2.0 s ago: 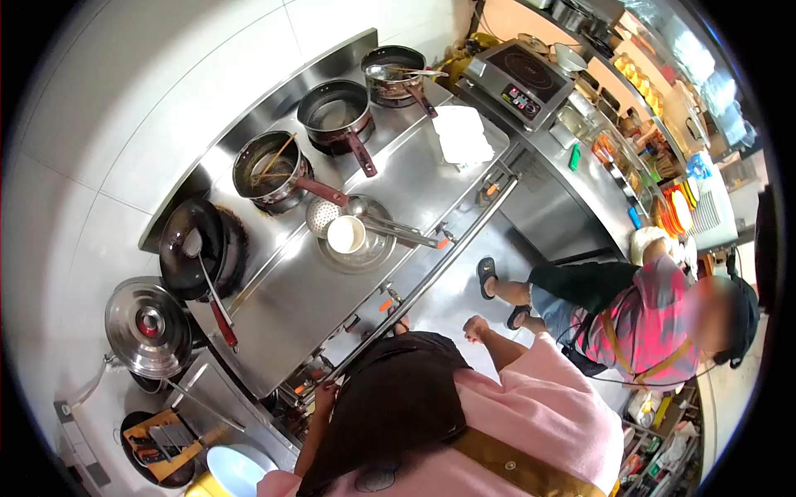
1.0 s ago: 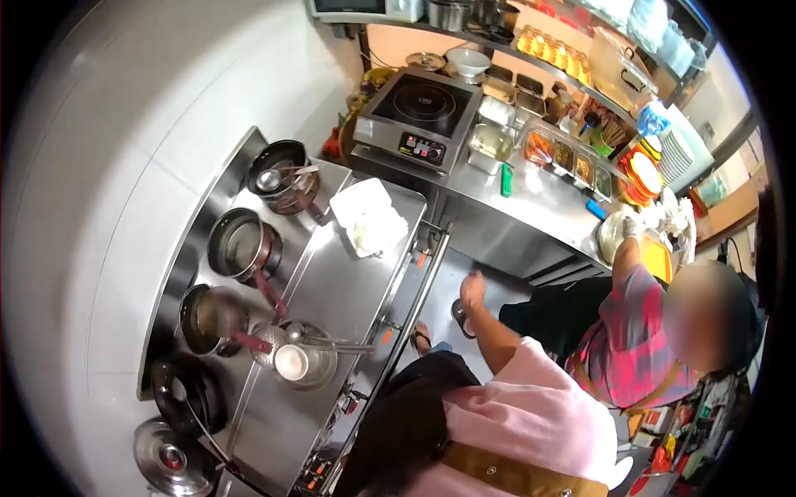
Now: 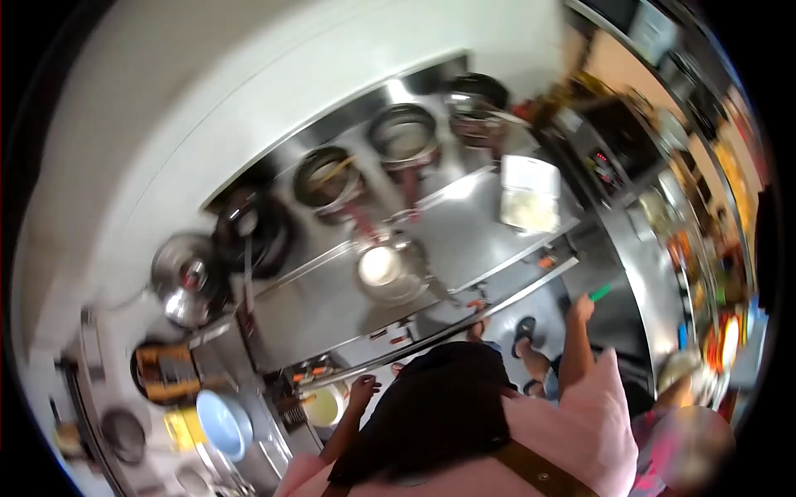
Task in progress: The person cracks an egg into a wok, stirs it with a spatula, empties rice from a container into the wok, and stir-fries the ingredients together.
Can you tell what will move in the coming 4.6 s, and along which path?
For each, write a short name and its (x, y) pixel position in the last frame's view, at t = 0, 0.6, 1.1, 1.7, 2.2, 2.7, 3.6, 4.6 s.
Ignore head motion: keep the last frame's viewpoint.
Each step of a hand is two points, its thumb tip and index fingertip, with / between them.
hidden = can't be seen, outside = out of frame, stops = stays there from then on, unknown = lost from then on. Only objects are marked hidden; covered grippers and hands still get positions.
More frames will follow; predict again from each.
green-handled long gas lighter: (603, 291) (385, 275) (318, 271) (306, 254) (288, 239) (287, 237) (286, 239) (347, 294)
left hand: (374, 377)/(375, 377) (351, 428)/(350, 427) (338, 414)/(340, 414) (303, 377)/(302, 377) stops
right hand: (584, 290)/(579, 300) (367, 315)/(376, 299) (315, 293)/(320, 286) (301, 271)/(312, 266) (279, 250)/(283, 240) (283, 243)/(281, 234) (284, 250)/(282, 239) (349, 318)/(356, 298)

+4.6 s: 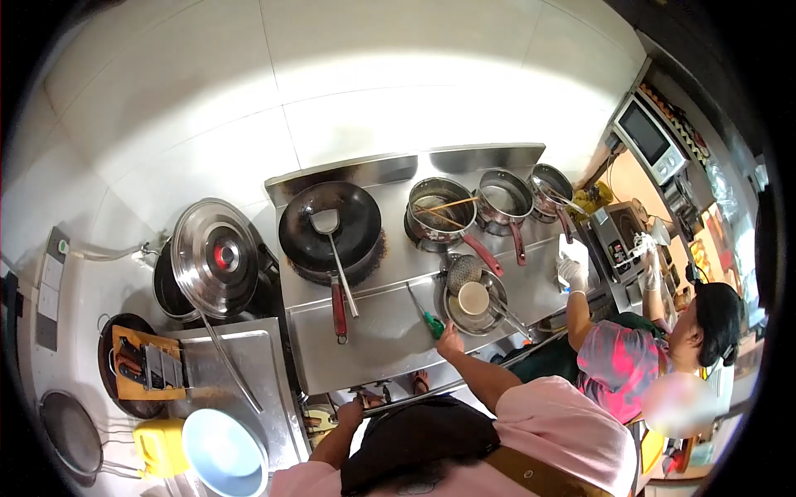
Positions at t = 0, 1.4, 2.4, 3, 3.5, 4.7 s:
right hand: (438, 339)/(448, 322) (447, 347)/(445, 333) (371, 393)/(361, 382) (359, 402)/(354, 392) (367, 400)/(364, 392) (376, 391)/(371, 383)

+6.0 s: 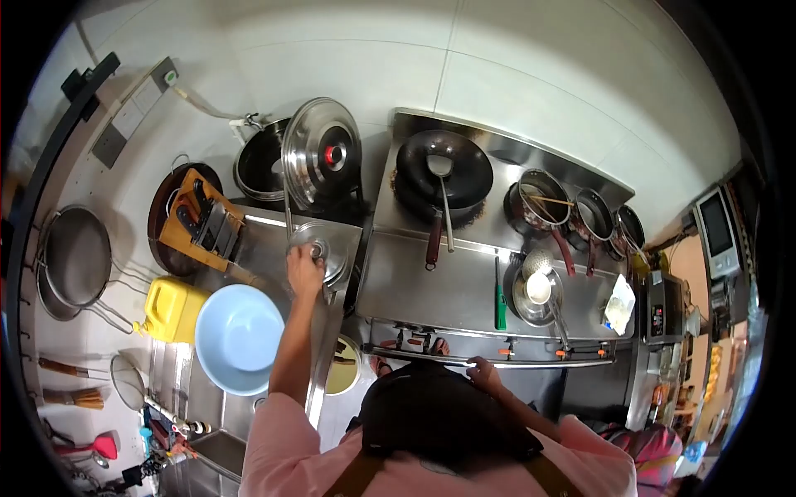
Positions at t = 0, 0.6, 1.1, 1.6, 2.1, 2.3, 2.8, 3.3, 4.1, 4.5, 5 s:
small round steel pot lid: (317, 250) (361, 236) (397, 291) stops
long metal wok spatula: (445, 201) (445, 201) (445, 201) (452, 200) (494, 198) (461, 190) (440, 154) (268, 360) (408, 236) (483, 248) (487, 255)
left hand: (318, 261)/(312, 248) (366, 243)/(361, 232) (385, 293)/(390, 288) (376, 313)/(377, 311) (370, 378)/(370, 383) (366, 391)/(368, 391) (369, 391)/(363, 390) (363, 397)/(362, 396) (279, 288)/(283, 286) (157, 146)/(144, 129) (141, 142)/(131, 125)
right hand: (469, 370)/(470, 362) (474, 357)/(474, 348) (480, 286)/(475, 282) (458, 222)/(457, 221) (522, 199)/(532, 205) (486, 219)/(489, 216) (479, 185)/(476, 175) (344, 362)/(339, 351) (458, 299)/(456, 299) (496, 319)/(494, 328) (492, 326)/(490, 332)

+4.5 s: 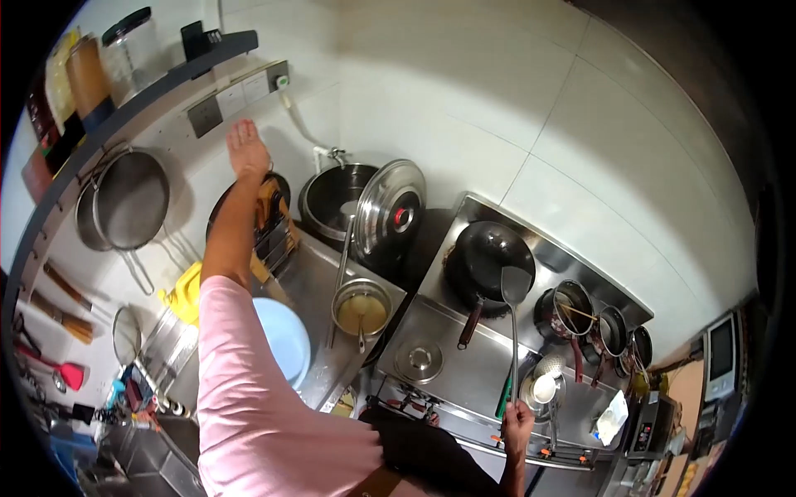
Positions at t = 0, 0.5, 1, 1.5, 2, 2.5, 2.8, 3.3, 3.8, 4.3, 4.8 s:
long metal wok spatula: (515, 342) (518, 346) (530, 334) (516, 323) (526, 326) (518, 334) (528, 337) (530, 334) (519, 331) (514, 328) (507, 320)
left hand: (255, 143)/(248, 120) (237, 130)/(233, 108) (325, 217)/(325, 193) (436, 426)/(437, 411) (470, 396)/(469, 380) unknown
right hand: (510, 404)/(506, 412) (504, 409)/(500, 414) (516, 388)/(513, 400) (506, 360)/(503, 365) (516, 368)/(510, 376) (510, 365)/(505, 368) (521, 367)/(515, 371) (523, 369)/(517, 375) (513, 364)/(508, 370) (507, 366)/(505, 364) (503, 361)/(505, 360)

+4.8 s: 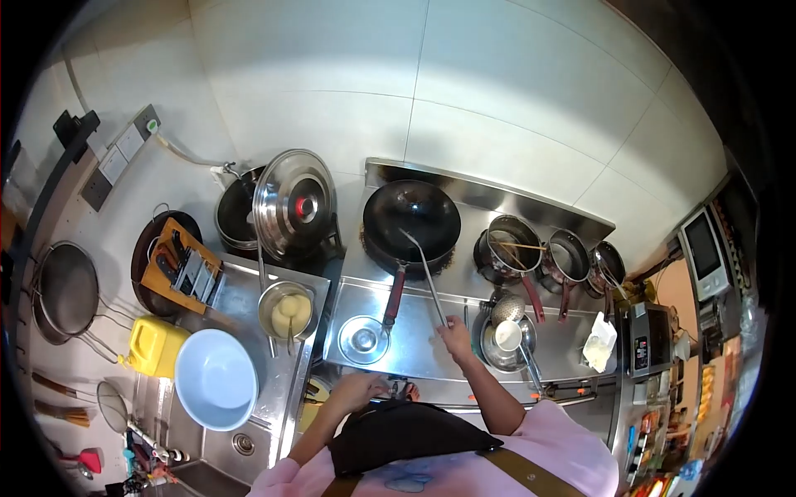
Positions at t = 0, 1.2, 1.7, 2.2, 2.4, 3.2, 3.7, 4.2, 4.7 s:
long metal wok spatula: (430, 282) (420, 245) (425, 243) (406, 213) (343, 246) (242, 418) (343, 313) (363, 310) (351, 314)
small steel ladle: (290, 332) (290, 332) (290, 332) (290, 332) (290, 332) (290, 332) (283, 322) stops
left hand: (383, 390)/(382, 377) (358, 404)/(354, 386) (364, 400)/(361, 383) (364, 402)/(362, 387) (369, 403)/(366, 392) (329, 401)/(322, 389) (281, 329)/(274, 324) (273, 331)/(276, 326) (268, 329)/(276, 326)
right hand: (443, 324)/(446, 322) (439, 261)/(437, 257) (445, 260)/(449, 266) (431, 256)/(434, 251) (393, 293)/(394, 287) (307, 420)/(304, 410) (383, 370)/(382, 365) (398, 367)/(398, 362) (389, 367)/(389, 361)

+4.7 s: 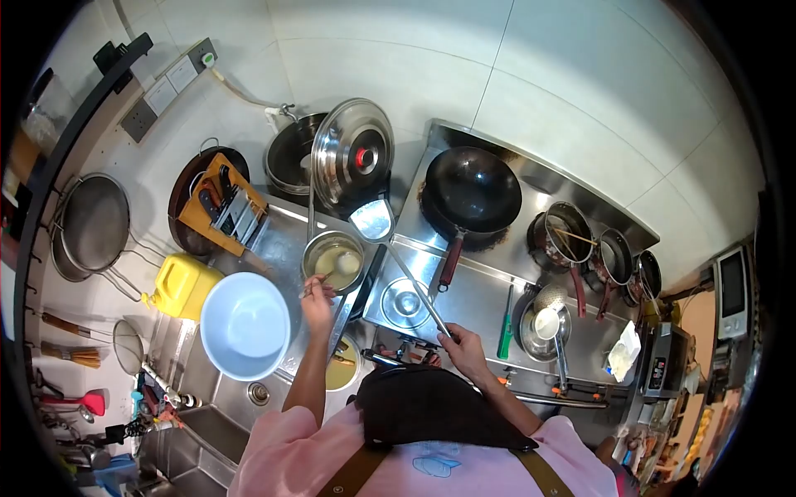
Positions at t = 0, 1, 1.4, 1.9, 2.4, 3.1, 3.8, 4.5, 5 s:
long metal wok spatula: (409, 275) (396, 275) (396, 273) (391, 279) (433, 271) (538, 242) (526, 246) (513, 256) (430, 257)
small steel ladle: (330, 275) (315, 278) (316, 275) (317, 270) (371, 228) (490, 191) (490, 187) (464, 191) (334, 238)
left hand: (315, 279)/(323, 277) (297, 287)/(306, 283) (302, 285)/(310, 281) (292, 285)/(301, 278) (353, 234)/(361, 232) (499, 216)/(507, 211) (503, 197)/(502, 197) (461, 191)/(464, 190) (325, 263)/(330, 257)
right hand: (440, 336)/(440, 329) (434, 327)/(433, 316) (433, 324)/(434, 316) (426, 324)/(425, 318) (460, 323)/(455, 319) (533, 305)/(539, 290) (518, 307)/(524, 291) (512, 303)/(507, 298) (456, 313)/(445, 298)

